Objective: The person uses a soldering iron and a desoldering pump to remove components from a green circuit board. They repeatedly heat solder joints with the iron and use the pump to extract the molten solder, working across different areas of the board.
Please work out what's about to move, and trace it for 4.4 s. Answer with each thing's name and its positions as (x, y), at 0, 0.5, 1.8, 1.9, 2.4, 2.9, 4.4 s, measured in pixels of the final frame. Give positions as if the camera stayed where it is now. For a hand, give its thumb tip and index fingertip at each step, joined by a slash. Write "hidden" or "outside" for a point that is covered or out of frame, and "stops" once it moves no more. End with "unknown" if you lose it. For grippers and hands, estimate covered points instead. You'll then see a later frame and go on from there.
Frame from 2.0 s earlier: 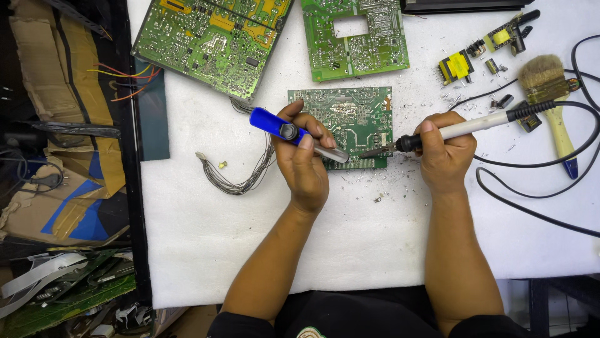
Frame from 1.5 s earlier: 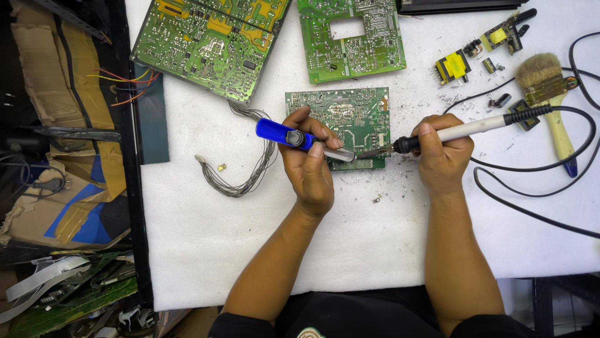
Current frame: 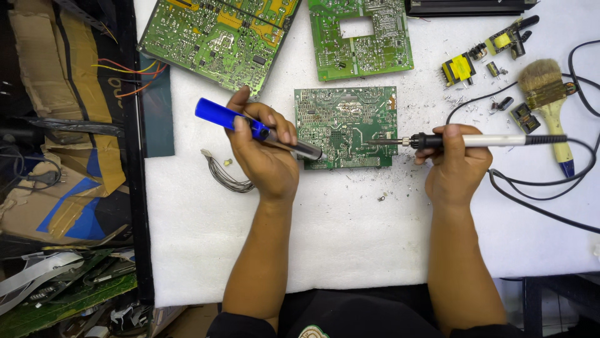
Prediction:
blue and silver desoldering pump: (260, 132) (304, 132) (311, 130) (311, 130) (307, 130) (325, 135) (267, 128)
white and black soldering iron: (464, 141) (444, 205) (433, 204) (431, 204) (430, 204) (437, 199) (427, 193)
left hand: (240, 121)/(248, 92) (316, 123)/(310, 102) (325, 120)/(320, 98) (325, 120)/(320, 98) (318, 119)/(313, 97) (339, 127)/(337, 104) (253, 113)/(256, 90)
right hand: (451, 125)/(440, 135) (425, 196)/(428, 186) (410, 196)/(422, 184) (409, 197)/(420, 184) (407, 196)/(419, 183) (415, 193)/(423, 180) (407, 183)/(409, 175)

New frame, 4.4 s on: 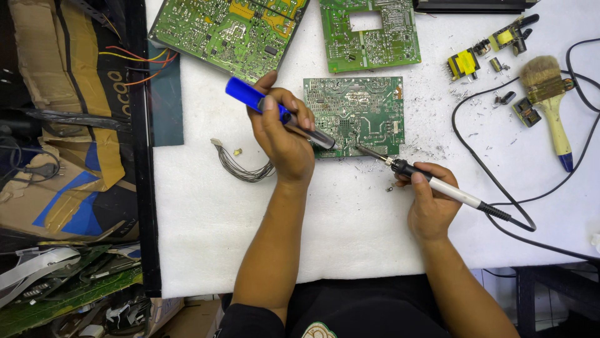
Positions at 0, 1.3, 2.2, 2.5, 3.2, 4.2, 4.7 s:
blue and silver desoldering pump: (281, 115) (291, 110) (291, 111) (292, 111) (292, 112) (290, 112) (303, 118)
white and black soldering iron: (433, 183) (426, 180) (426, 181) (427, 180) (429, 178) (425, 179) (422, 177)
left hand: (268, 98)/(271, 76) (297, 100)/(294, 79) (300, 100)/(295, 80) (302, 100)/(297, 79) (304, 102)/(297, 81) (301, 102)/(295, 82) (315, 110)/(306, 87)
right hand: (414, 173)/(415, 166) (402, 171)/(406, 167) (404, 172)/(407, 168) (409, 170)/(407, 166) (413, 168)/(411, 163) (402, 170)/(403, 164) (404, 170)/(407, 164)

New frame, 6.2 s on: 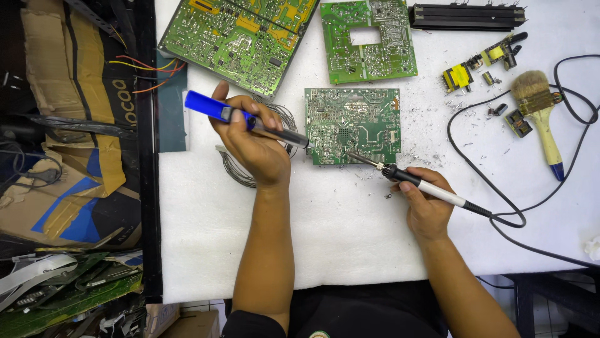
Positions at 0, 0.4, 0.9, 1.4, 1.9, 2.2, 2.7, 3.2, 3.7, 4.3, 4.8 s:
blue and silver desoldering pump: (248, 121) (250, 108) (233, 105) (249, 91) (267, 96) (284, 92) (293, 88) stops
white and black soldering iron: (419, 184) (412, 185) (418, 135) (440, 102) (445, 102) (444, 101) (443, 102) (442, 102) (440, 102) (438, 104) (436, 109)
left hand: (237, 112)/(224, 87) (258, 97)/(231, 75) (228, 96)/(215, 79) (246, 86)/(223, 64) (267, 90)/(246, 68) (286, 88)/(267, 65) (294, 84)/(277, 61) (300, 84)/(281, 61) (305, 84)/(286, 60) (305, 81)/(285, 60) (302, 81)/(279, 62)
right hand: (402, 182)/(409, 171) (393, 185)/(403, 173) (416, 125)/(401, 125) (430, 90)/(423, 87) (426, 95)/(421, 101) (425, 95)/(418, 102) (424, 95)/(417, 102) (424, 95)/(417, 102) (418, 96)/(416, 102) (412, 97)/(411, 101) (414, 99)/(411, 103)

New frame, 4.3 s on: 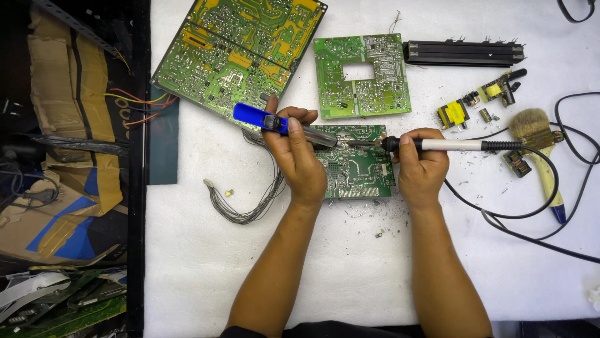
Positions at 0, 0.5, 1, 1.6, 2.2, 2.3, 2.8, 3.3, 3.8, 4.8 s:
blue and silver desoldering pump: (286, 127) (284, 128) (291, 128) (305, 130) (256, 138) (257, 138) (286, 131) (291, 130) (294, 129) (264, 146)
white and black soldering iron: (432, 145) (430, 150) (432, 154) (445, 154) (441, 154) (441, 154) (438, 154) (438, 151) (437, 153) (442, 155)
left hand: (292, 124)/(273, 101) (289, 124)/(268, 103) (296, 125)/(276, 104) (312, 127)/(298, 104) (231, 126)/(246, 108) (240, 127)/(239, 107) (267, 129)/(277, 104) (275, 129)/(285, 105) (278, 130)/(286, 105) (213, 150)/(277, 152)
right hand: (406, 136)/(405, 140) (408, 138)/(404, 142) (406, 143)/(403, 146) (423, 142)/(420, 145) (418, 143)/(413, 148) (417, 143)/(413, 148) (415, 141)/(410, 146) (413, 139)/(409, 145) (412, 142)/(408, 148) (418, 144)/(415, 148)

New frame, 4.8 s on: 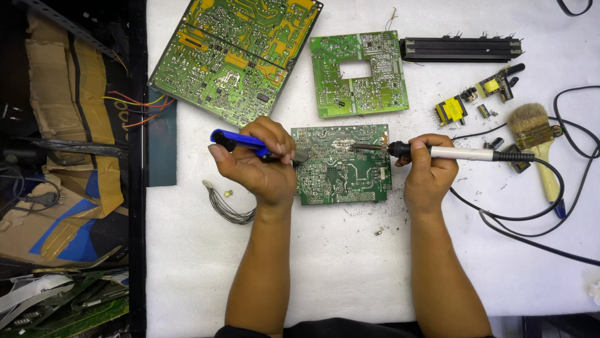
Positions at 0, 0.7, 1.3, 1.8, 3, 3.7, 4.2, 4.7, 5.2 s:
blue and silver desoldering pump: (261, 146) (275, 128) (290, 128) (288, 130) (254, 139) (286, 128) (299, 128) (304, 129) (317, 134)
white and black soldering iron: (440, 152) (437, 152) (436, 152) (430, 163) (450, 152) (447, 160) (436, 171) (435, 173) (466, 154)
left hand: (209, 151)/(274, 152) (256, 127)/(262, 102) (278, 130)/(281, 103) (276, 132)/(277, 104) (215, 131)/(260, 126) (274, 124)/(278, 103) (293, 131)/(292, 106) (302, 132)/(299, 105) (327, 135)/(319, 108)
right hand: (416, 141)/(412, 145) (413, 142)/(409, 146) (411, 141)/(407, 146) (404, 147)/(403, 152) (424, 141)/(420, 147) (418, 146)/(417, 152) (407, 152)/(406, 159) (402, 151)/(406, 160) (444, 136)/(440, 146)

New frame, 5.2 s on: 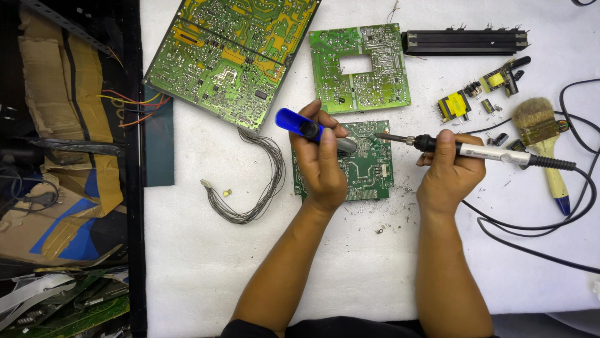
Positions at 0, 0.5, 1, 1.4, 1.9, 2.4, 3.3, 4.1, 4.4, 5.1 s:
blue and silver desoldering pump: (316, 132) (290, 129) (250, 134) (269, 126) (293, 124) (296, 125) (304, 127) stops
white and black soldering iron: (469, 150) (462, 154) (449, 153) (450, 152) (449, 151) (449, 152) (452, 164) (454, 157) (450, 154) (449, 152)
left hand: (326, 133)/(318, 106) (277, 129)/(293, 100) (223, 117)/(212, 91) (249, 118)/(245, 90) (297, 120)/(278, 94) (298, 123)/(281, 95) (307, 129)/(291, 97) (314, 127)/(296, 98) (314, 122)/(295, 94) (308, 121)/(287, 93)
right hand: (446, 132)/(442, 142) (434, 136)/(429, 147) (424, 137)/(418, 146) (425, 137)/(419, 145) (425, 135)/(417, 143) (422, 136)/(415, 145) (426, 147)/(422, 156) (430, 140)/(425, 148) (426, 138)/(419, 148) (421, 138)/(416, 146)

